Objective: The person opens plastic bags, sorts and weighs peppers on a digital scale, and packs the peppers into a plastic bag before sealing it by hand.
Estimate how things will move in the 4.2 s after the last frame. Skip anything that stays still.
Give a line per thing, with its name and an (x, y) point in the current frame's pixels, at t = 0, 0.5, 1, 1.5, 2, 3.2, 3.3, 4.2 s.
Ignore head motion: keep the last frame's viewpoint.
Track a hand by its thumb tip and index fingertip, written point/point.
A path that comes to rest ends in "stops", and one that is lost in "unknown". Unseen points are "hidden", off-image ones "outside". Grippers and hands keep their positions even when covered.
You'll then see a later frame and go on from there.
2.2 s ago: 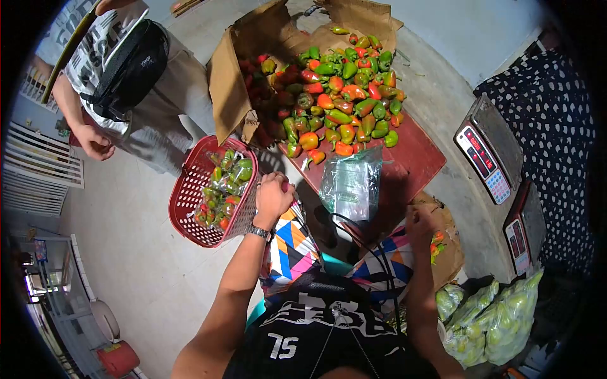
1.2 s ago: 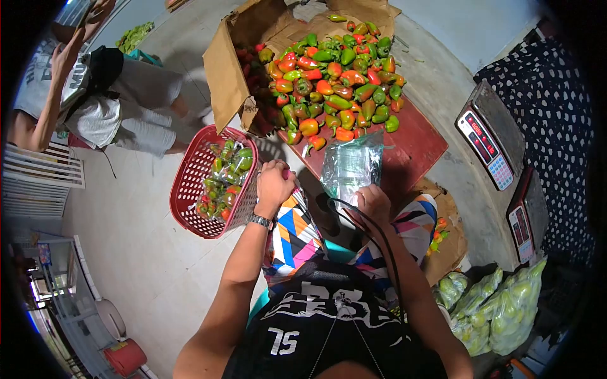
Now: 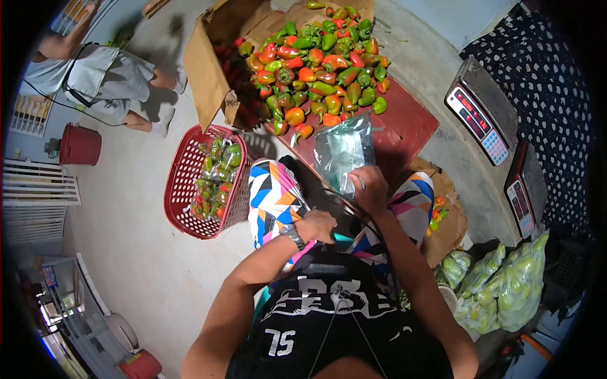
clear plastic bag: hidden hidden hidden hidden (351, 155) (364, 157) (363, 152) (345, 156)
left hand: (329, 238)/(327, 230) (328, 248)/(328, 240) (320, 213)/(315, 209) (343, 174)/(343, 170) (299, 154)/(304, 154) (366, 134)/(356, 132) (368, 124)/(357, 122) (292, 151)/(290, 146)
right hand: (351, 178)/(353, 175) (346, 191)/(348, 189) (349, 184)/(351, 183) (360, 179)/(361, 173) (366, 168)/(369, 164) (375, 172)/(378, 169) (375, 174)/(377, 171) (412, 140)/(408, 138)

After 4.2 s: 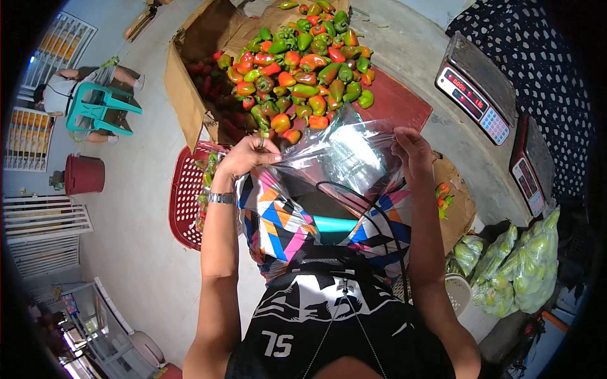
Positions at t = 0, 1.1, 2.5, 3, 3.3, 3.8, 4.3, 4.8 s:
clear plastic bag: (332, 159) (332, 172) (328, 182) (315, 169) (309, 169) (306, 150) (290, 84) (280, 170)
left hand: (278, 161)/(277, 155) (322, 159)/(313, 165) (326, 175)/(310, 178) (291, 172)/(297, 170) (281, 181)/(297, 159) (277, 130)/(277, 124) (256, 120)/(259, 80) (264, 194)/(256, 168)
right hand: (400, 133)/(396, 131) (332, 169)/(339, 145) (329, 169)/(335, 170) (331, 165)/(327, 158) (321, 156)/(322, 149) (327, 140)/(321, 119) (335, 101)/(322, 68) (323, 89)/(320, 77)

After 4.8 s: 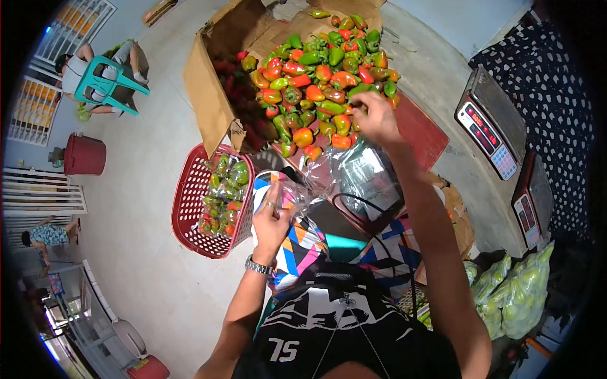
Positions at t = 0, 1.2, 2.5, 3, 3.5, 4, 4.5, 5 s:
clear plastic bag: (302, 188) (306, 181) (300, 182) (301, 182) (305, 179) (303, 176) (304, 176) (309, 176)
small green pepper: (359, 92) (386, 274) hidden hidden hidden hidden hidden hidden
green pepper: hidden hidden hidden hidden hidden (334, 98) (372, 108) hidden
right hand: (354, 112)/(353, 98) (357, 290)/(372, 246) (415, 315)/(418, 307) (404, 324)/(410, 313) (416, 158)/(419, 154) (334, 114)/(331, 103) (368, 116)/(378, 101) (450, 270)/(453, 277)

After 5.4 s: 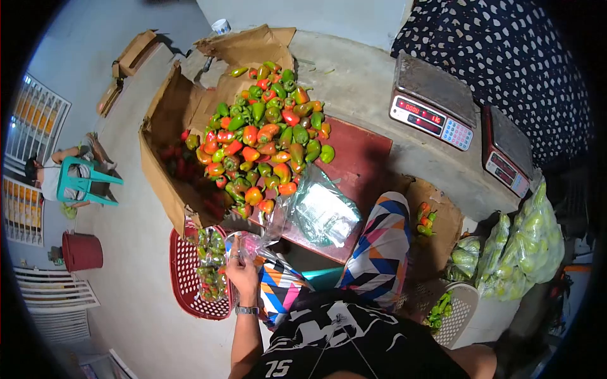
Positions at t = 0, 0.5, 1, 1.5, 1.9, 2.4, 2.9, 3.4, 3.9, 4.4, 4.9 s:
slender green pepper: hidden hidden hidden hidden hidden (442, 99) (452, 91) (445, 97) (437, 78) (442, 90) (442, 90)
plump green pepper: (301, 135) (301, 135) (301, 135) (301, 135) (301, 135) (301, 135) (301, 135) (301, 135) (301, 135) (315, 130) (332, 125)
olive-brown pepper: hidden hidden hidden (297, 156) (297, 156) (297, 156) (297, 156) (297, 156) (297, 156) (323, 148) (354, 140)
left hand: (247, 256)/(239, 238) (245, 261)/(234, 239) (246, 262)/(238, 242) (248, 259)/(238, 239) (248, 257)/(240, 237) (255, 245)/(245, 229) (257, 245)/(244, 229) (255, 248)/(246, 231) (257, 247)/(246, 230) (256, 252)/(246, 232) (253, 253)/(243, 231)
right hand: (406, 303)/(413, 300) (392, 300)/(394, 295) (417, 329)/(427, 323) (393, 310)/(404, 306) (440, 206)/(447, 190) (427, 81)/(442, 83) (450, 73)/(449, 75) (440, 82)/(449, 83) (427, 72)/(433, 68) (288, 157)/(292, 131) (351, 123)/(335, 118)

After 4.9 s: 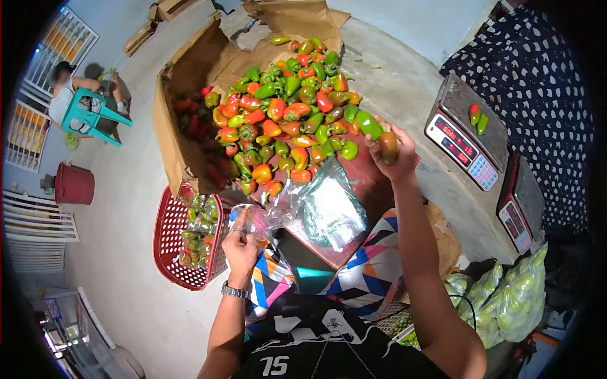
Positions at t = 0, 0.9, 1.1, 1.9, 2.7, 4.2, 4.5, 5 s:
plump green pepper: (368, 124) (493, 132) stops
olive-brown pepper: (388, 147) hidden hidden (499, 156) (498, 148) stops
round light green pepper: (349, 150) (349, 150) (349, 150) (349, 150) (349, 150) (349, 150) (349, 149) (474, 140)
left hand: (247, 237)/(243, 211) (251, 228)/(244, 209) (251, 228)/(244, 210) (252, 230)/(246, 209) (254, 224)/(245, 208) (244, 231)/(239, 210) stops
right hand: (390, 128)/(375, 118) (494, 132)/(496, 135) (491, 129)/(495, 134) (509, 143)/(507, 143) (504, 141)/(509, 152) (444, 135)/(442, 133) (345, 158)/(353, 144) (468, 139)/(476, 136)

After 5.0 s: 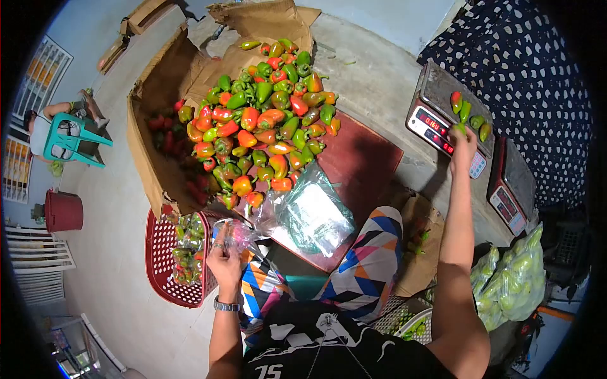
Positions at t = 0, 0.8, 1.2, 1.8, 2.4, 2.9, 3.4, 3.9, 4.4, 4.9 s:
round light green pepper: (458, 131) (334, 165) stops
glossy oval green pepper: (300, 138) (300, 138) (300, 138) (300, 141) (374, 115) (449, 104) stops
right hand: (451, 129)/(460, 125) (322, 142)/(327, 134) (335, 119)/(339, 118) (297, 146)/(304, 137) (371, 122)/(373, 114) (444, 108)/(455, 101) (470, 114)/(475, 115) (503, 157)/(507, 159) (487, 139)/(494, 140) (477, 136)/(487, 141)

